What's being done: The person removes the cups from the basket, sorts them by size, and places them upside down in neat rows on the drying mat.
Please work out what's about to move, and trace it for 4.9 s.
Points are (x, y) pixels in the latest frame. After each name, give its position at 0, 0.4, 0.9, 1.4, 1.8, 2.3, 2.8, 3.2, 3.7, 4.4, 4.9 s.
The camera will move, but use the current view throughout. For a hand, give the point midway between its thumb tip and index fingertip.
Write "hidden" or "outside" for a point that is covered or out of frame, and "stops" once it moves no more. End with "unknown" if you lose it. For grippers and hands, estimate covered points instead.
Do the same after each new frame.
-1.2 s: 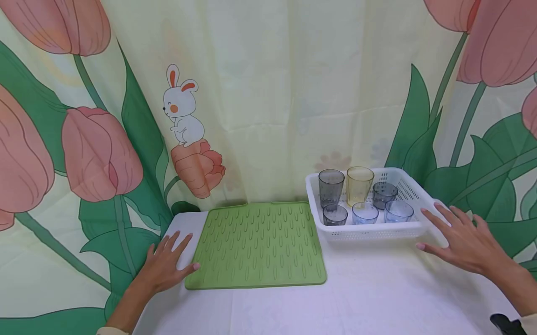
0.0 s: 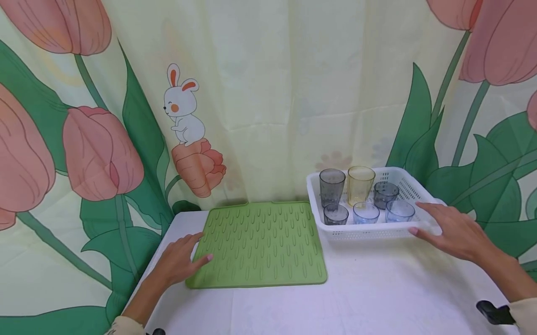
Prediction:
left hand: (210, 246) (221, 243) (236, 237) (252, 232) (266, 228) (283, 222) (302, 217) (310, 215) (317, 214) (320, 217) (327, 217)
right hand: (417, 218) (416, 216) (415, 213) (415, 211) (415, 209) (410, 208) (410, 210) (409, 211) (407, 213) stops

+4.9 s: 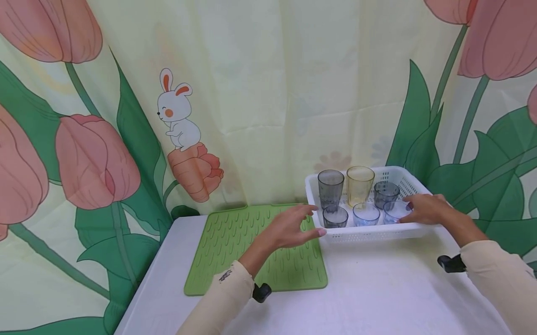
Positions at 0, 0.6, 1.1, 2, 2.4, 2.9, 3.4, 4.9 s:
small clear blue cup: (397, 213) (397, 213) (392, 208) (373, 207) (360, 216) (343, 228) (337, 235) (329, 235)
left hand: (325, 220) (332, 218) (334, 216) (334, 214) (337, 216) (342, 224) (341, 232) (329, 231)
right hand: (404, 213) (403, 212) (398, 204) (381, 204) (367, 214) (349, 226) (343, 231) (330, 246)

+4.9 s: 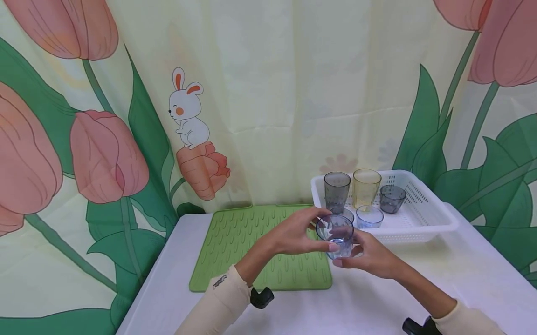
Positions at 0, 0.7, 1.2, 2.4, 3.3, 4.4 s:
small clear blue cup: (336, 235) (334, 237) (334, 239) (329, 240) (318, 240) (305, 232)
left hand: (337, 231) (330, 232) (328, 237) (322, 240) (312, 246) (265, 256)
right hand: (337, 247) (343, 244) (344, 243) (341, 241) (331, 236) (313, 229)

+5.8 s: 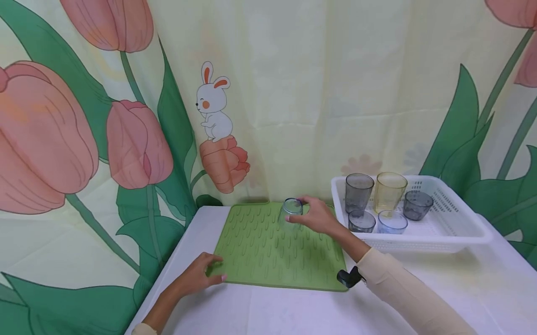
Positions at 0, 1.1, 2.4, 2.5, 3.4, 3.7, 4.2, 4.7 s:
small clear blue cup: (290, 214) (260, 209) (246, 209) stops
right hand: (294, 210) (262, 208) (248, 207) (248, 207) (249, 206) (254, 207) (258, 212) (270, 217)

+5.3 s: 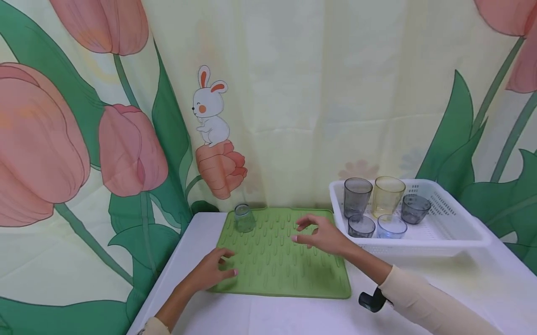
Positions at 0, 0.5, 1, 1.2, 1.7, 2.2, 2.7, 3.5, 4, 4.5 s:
left hand: (239, 265) (254, 258) (270, 251) (276, 250) (284, 248) (290, 246) (295, 245) (302, 243) (304, 241) (307, 238)
right hand: (297, 233) (322, 239) (349, 234) (361, 232) (389, 217) (402, 214) (399, 221) (397, 229) (396, 230) (399, 220)

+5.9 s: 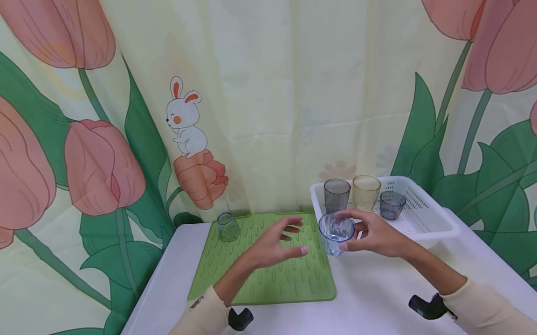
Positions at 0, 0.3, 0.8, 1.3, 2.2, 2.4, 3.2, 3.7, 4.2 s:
small clear blue cup: (336, 234) (325, 245) (320, 253) (317, 256) (312, 255) (310, 255) stops
left hand: (310, 234) (317, 240) (322, 250) (321, 255) (314, 250) (313, 251) (304, 251) (301, 253) (299, 255)
right hand: (342, 232) (331, 241) (326, 251) (323, 255) (312, 269) (312, 269) (320, 263) (322, 258) (319, 255)

